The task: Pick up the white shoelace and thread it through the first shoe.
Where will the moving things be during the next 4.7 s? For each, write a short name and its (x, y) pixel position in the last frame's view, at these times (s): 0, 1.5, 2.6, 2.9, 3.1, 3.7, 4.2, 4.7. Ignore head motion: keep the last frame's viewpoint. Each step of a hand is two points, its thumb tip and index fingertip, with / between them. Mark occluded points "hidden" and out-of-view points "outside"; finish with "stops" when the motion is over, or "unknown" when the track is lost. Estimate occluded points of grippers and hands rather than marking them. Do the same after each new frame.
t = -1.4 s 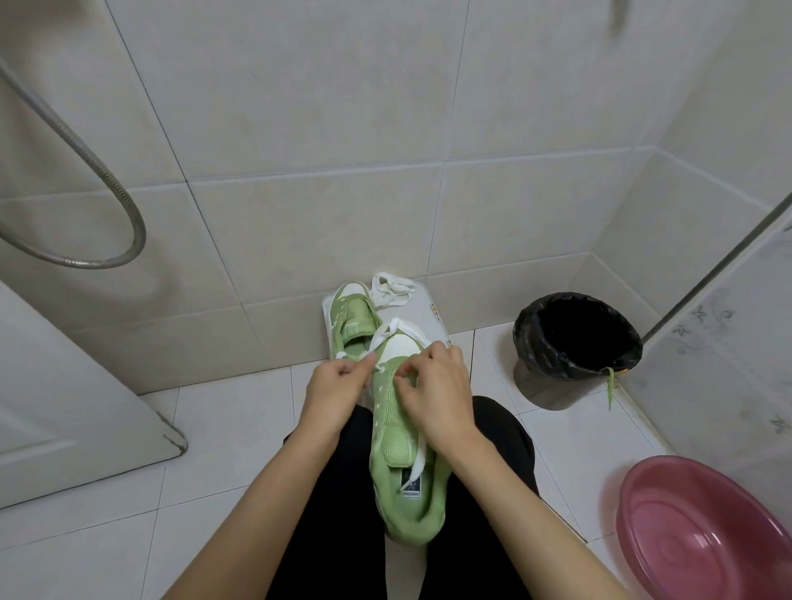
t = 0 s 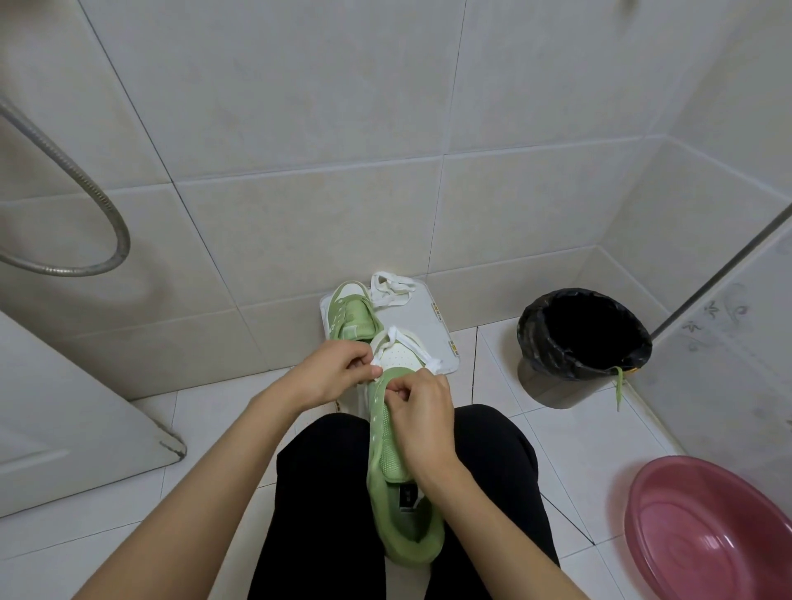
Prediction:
left hand: (380, 369)/(356, 373) (371, 363)/(356, 374) (381, 370)/(365, 380) (376, 368)/(370, 367) (370, 357)/(360, 359) (370, 369)/(369, 383) (369, 376)/(373, 382) (377, 373)/(375, 378)
right hand: (393, 386)/(393, 406) (388, 385)/(380, 389) (387, 385)/(381, 385) (387, 382)/(379, 382) (386, 383)/(379, 384) (390, 385)/(382, 387) (385, 391)/(386, 381) (395, 390)/(393, 395)

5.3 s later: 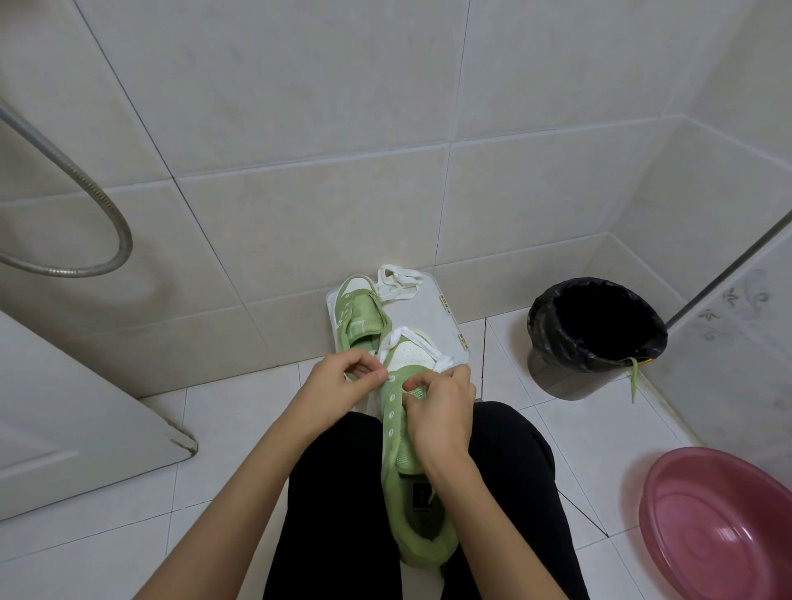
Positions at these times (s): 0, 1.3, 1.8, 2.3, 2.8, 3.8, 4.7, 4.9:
white shoelace: (398, 334) (399, 330) (392, 335) (383, 341) (382, 347) (382, 355) (390, 368) (391, 365)
left hand: (386, 373)/(387, 374) (401, 379)/(392, 367) (383, 401)/(383, 388) (369, 413)/(377, 383) (371, 416)/(378, 384) (379, 420)/(382, 372) stops
right hand: (405, 388)/(404, 382) (400, 394)/(398, 357) (408, 404)/(406, 386) (390, 397)/(385, 388) (396, 399)/(390, 405) (402, 393)/(396, 399) (409, 400)/(411, 409) (393, 393)/(400, 390)

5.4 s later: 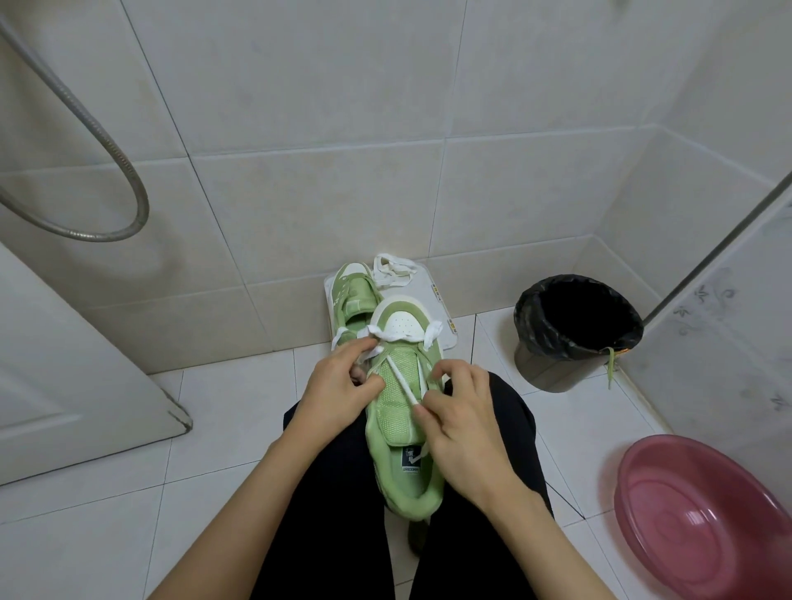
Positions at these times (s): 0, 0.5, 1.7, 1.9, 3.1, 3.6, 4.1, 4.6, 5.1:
white shoelace: (400, 339) (403, 347) (401, 336) (398, 335) (406, 372) (406, 383) (416, 408) (403, 417) (418, 430)
left hand: (375, 377)/(380, 338) (401, 377)/(393, 393) (398, 402)/(395, 413) (398, 403)/(397, 413) (415, 425)/(424, 423) (387, 434)/(397, 430) (370, 414)/(378, 387) (383, 411)/(374, 366) (386, 405)/(379, 364)
right hand: (416, 402)/(428, 423) (423, 419)/(431, 448) (430, 408)/(431, 411) (421, 402)/(424, 409) (418, 385)/(412, 386) (405, 398)/(399, 427) (426, 448)/(430, 496) (407, 464)/(416, 533) (434, 484)/(434, 562)

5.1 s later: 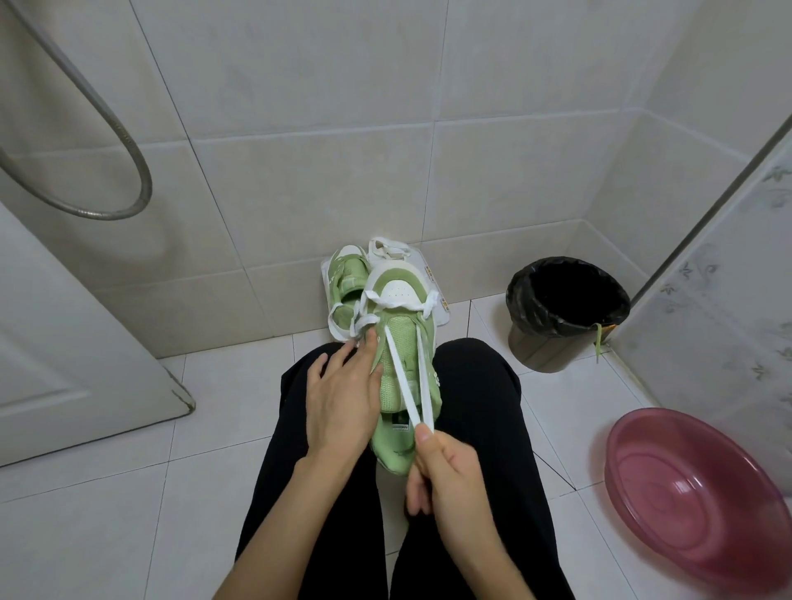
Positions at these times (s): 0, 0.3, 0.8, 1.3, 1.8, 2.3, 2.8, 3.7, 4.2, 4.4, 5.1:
white shoelace: (405, 377) (390, 339) (389, 307) (402, 215) (420, 26) (395, 129) (388, 319) (384, 341) (397, 366) (405, 380) (412, 401)
left hand: (376, 359)/(370, 323) (350, 319)/(359, 339) (369, 287)/(366, 291) (374, 249)/(374, 256) (406, 57)/(397, 84) (319, 104)/(327, 122) (364, 215)/(369, 216) (368, 320)/(367, 297) (360, 322)/(361, 303) (364, 317)/(361, 298) (365, 323)/(370, 306)
right hand: (418, 419)/(417, 484) (428, 356)/(450, 405) (401, 293)/(411, 264) (440, 199)/(444, 192) (438, 45)/(429, 52) (457, 115)/(450, 108) (429, 216)/(421, 215) (403, 306)/(403, 328) (387, 436)/(397, 456) (400, 408)/(412, 425) (386, 322)/(396, 341)

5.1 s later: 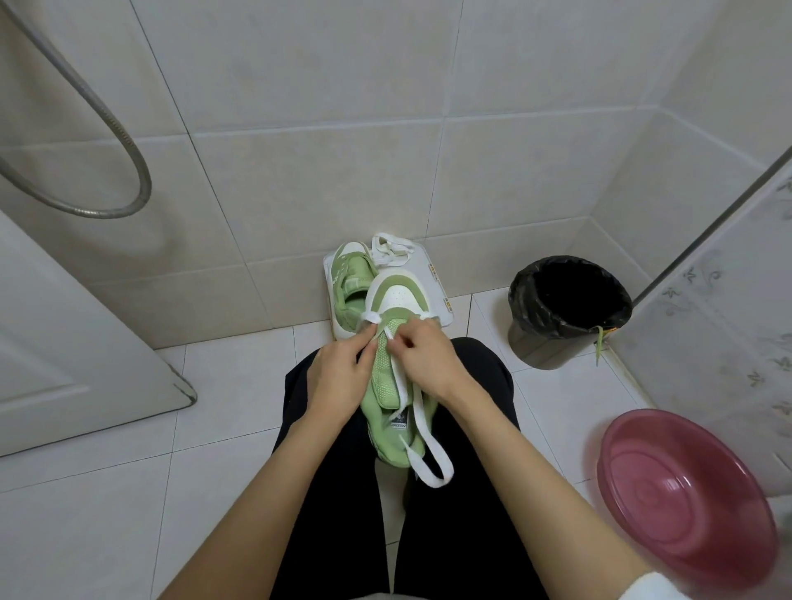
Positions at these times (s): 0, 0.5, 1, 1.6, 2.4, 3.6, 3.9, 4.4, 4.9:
white shoelace: (418, 414) (406, 433) (403, 408) (407, 416) (417, 457) (420, 412) (417, 389) (410, 351) (419, 389)
left hand: (373, 336)/(377, 318) (369, 331)/(370, 317) (374, 333)/(368, 315) (371, 339)/(375, 323) (372, 343)/(371, 329) (354, 316)/(363, 342) (370, 299)/(368, 307) (370, 218)/(375, 212) (365, 310)/(371, 292)
right hand: (393, 335)/(404, 356) (414, 508)/(438, 537) (403, 345)/(407, 358) (414, 325)/(414, 348) (433, 455)/(433, 475) (451, 309)/(453, 341) (442, 320)/(436, 334) (424, 291)/(420, 287) (441, 294)/(434, 292)

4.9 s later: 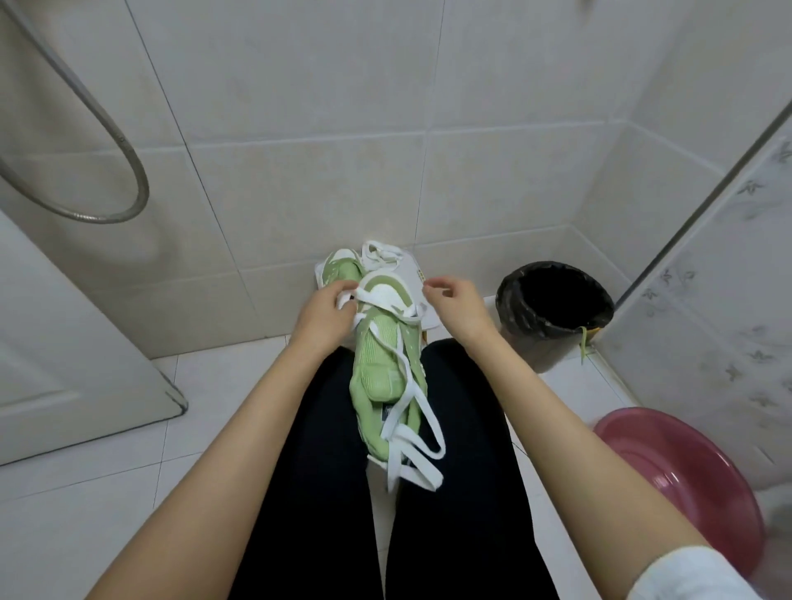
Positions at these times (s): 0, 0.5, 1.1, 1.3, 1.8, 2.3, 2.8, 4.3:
white shoelace: (406, 377) (412, 398) (431, 403) (423, 301) (390, 171) (410, 151) (399, 135) (389, 273)
left hand: (353, 303)/(359, 288) (408, 401)/(386, 403) (384, 319)/(401, 344) (376, 195)/(407, 227) (385, 80)/(413, 107) (410, 105)/(430, 125) (409, 69)/(421, 73) (379, 300)/(378, 315)
right hand: (426, 288)/(419, 287) (432, 377)/(420, 379) (426, 349)/(423, 363) (441, 220)/(418, 234) (432, 71)/(403, 85) (415, 76)/(389, 93) (386, 150)/(372, 169) (409, 229)/(397, 250)

